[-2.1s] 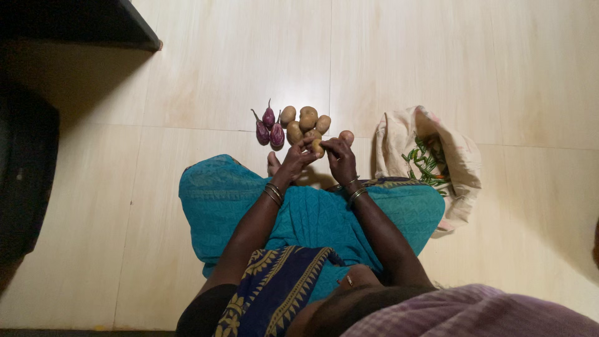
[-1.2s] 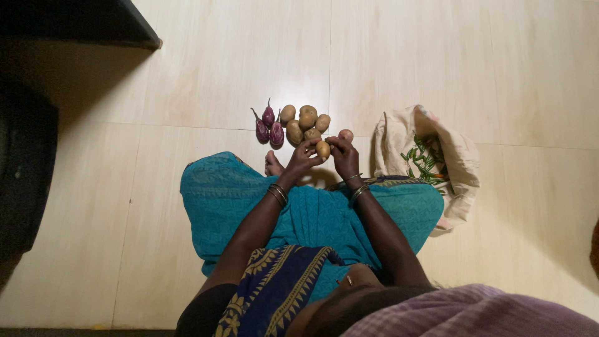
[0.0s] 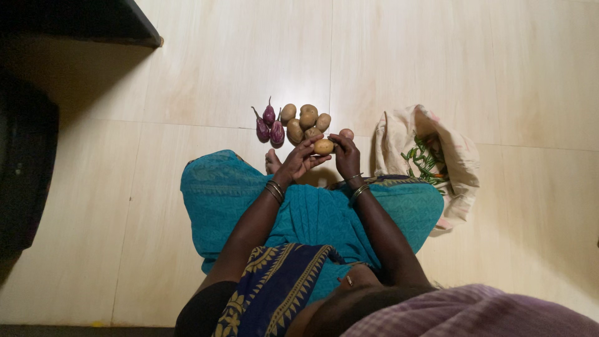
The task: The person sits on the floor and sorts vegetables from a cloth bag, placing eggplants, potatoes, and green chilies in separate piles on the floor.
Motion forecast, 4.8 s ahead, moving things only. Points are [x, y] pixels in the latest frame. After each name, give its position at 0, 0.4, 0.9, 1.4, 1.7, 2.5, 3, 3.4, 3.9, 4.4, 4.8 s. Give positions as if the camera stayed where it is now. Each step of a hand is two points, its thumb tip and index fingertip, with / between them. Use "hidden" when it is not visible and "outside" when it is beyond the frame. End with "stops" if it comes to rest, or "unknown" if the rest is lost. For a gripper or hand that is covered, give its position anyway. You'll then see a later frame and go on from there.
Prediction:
small yellow-brown potato: [323, 147] [319, 144] [316, 140] [321, 145] [312, 141] [322, 149] [319, 148] [318, 147] [314, 145] [314, 139] [319, 146]
left hand: [313, 145]/[322, 137] [309, 141]/[319, 136] [305, 140]/[313, 131] [319, 153]/[320, 135] [315, 148]/[308, 136] [322, 160]/[321, 138] [324, 157]/[321, 141] [323, 156]/[319, 139] [320, 155]/[317, 138] [309, 141]/[311, 128] [315, 148]/[321, 132]
right hand: [337, 144]/[332, 136] [334, 143]/[331, 135] [332, 146]/[329, 138] [332, 144]/[329, 136] [326, 147]/[322, 139] [331, 144]/[328, 138] [329, 147]/[325, 141] [328, 144]/[325, 140] [327, 150]/[317, 144] [328, 145]/[325, 137] [331, 145]/[326, 136]

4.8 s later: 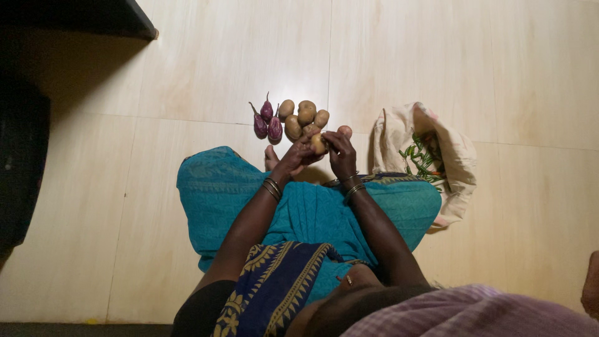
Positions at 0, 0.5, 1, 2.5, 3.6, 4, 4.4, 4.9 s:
small yellow-brown potato: [318, 144] [317, 145] [314, 138] [311, 134] [313, 139] [309, 136] [318, 143] [317, 138]

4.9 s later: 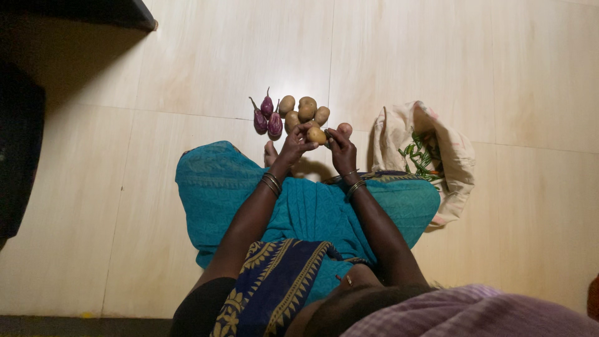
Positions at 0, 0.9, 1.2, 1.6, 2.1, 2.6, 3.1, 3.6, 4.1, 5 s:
left hand: [316, 145]/[310, 126] [310, 138]/[316, 130] [307, 133]/[313, 129] [311, 133]/[321, 137] [312, 137]/[321, 139] [311, 136]/[311, 133] [320, 148]/[322, 131] [314, 140]/[316, 129] [313, 138]/[310, 126] [321, 151]/[321, 132]

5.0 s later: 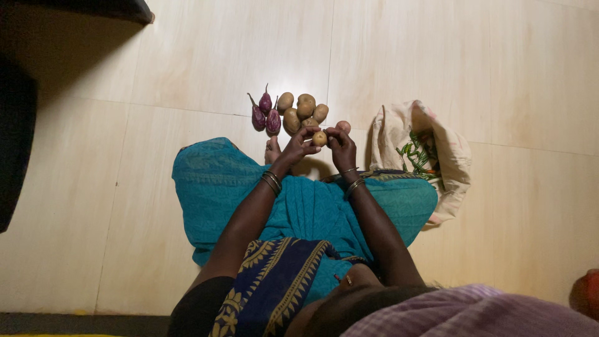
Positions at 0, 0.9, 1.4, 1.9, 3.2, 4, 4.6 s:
small yellow-brown potato: [319, 139] [314, 136] [313, 138] [309, 132] [320, 142] [317, 137] [312, 134]
left hand: [319, 148]/[319, 129] [308, 133]/[318, 130] [306, 133]/[311, 131] [303, 127]/[308, 121] [313, 140]/[320, 129] [311, 136]/[317, 128] [312, 138]/[309, 125]
right hand: [331, 138]/[328, 132] [329, 138]/[324, 133] [327, 138]/[323, 132] [324, 142]/[316, 137] [330, 134]/[328, 128] [327, 136]/[325, 130] [325, 138]/[322, 132]

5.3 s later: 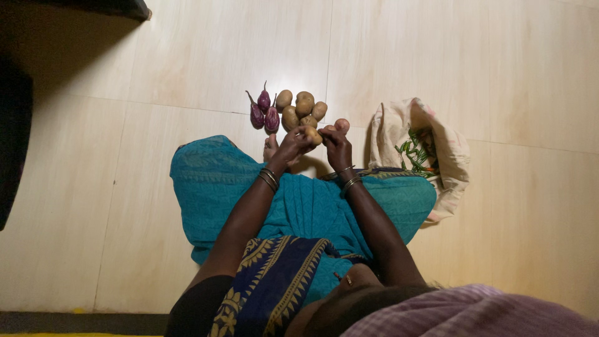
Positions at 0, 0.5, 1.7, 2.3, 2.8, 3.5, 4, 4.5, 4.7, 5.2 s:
small yellow-brown potato: [313, 136] [305, 131] [314, 144] [310, 129] [332, 130] [329, 127] [327, 127] [324, 137] [320, 136] [329, 118]
left hand: [310, 136]/[310, 127] [304, 131]/[301, 129] [317, 148]/[316, 142] [320, 138]/[311, 123] [337, 141]/[335, 115] [329, 136]/[331, 113] [328, 137]/[330, 117] [325, 147]/[323, 129] [317, 134]/[320, 132] [307, 127]/[312, 134]
right hand: [325, 136]/[322, 130] [320, 142]/[316, 135] [325, 141]/[319, 133] [325, 140]/[320, 130] [341, 129]/[340, 120] [341, 128]/[338, 120] [336, 131]/[333, 123] [334, 131]/[329, 126] [333, 129]/[327, 125] [325, 114]/[324, 111]

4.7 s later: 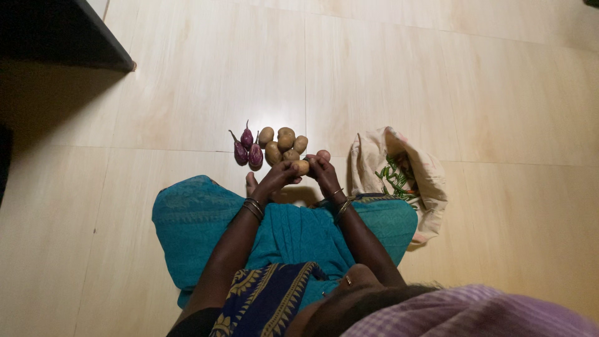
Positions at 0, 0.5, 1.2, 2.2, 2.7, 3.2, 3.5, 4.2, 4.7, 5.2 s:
small yellow-brown potato: [300, 168] [308, 151] [302, 128] stops
green chili: hidden hidden hidden hidden hidden hidden hidden [410, 166] [341, 151] [308, 156]
left hand: [298, 167]/[301, 165] [288, 160]/[294, 168] [267, 162]/[279, 161] [295, 168]/[297, 165] [297, 170]/[297, 173] [296, 171]/[297, 173] [295, 170]/[296, 172] [297, 169]/[299, 169] [324, 153]/[326, 144] [309, 163]/[311, 162]
right hand: [313, 161]/[307, 158] [304, 148]/[303, 145] [305, 123]/[304, 124] [331, 135]/[329, 135] [393, 186]/[396, 188] [396, 194]/[402, 197] [393, 156]/[398, 160] [411, 168]/[422, 161] [349, 151]/[347, 151] [320, 157]/[322, 151]

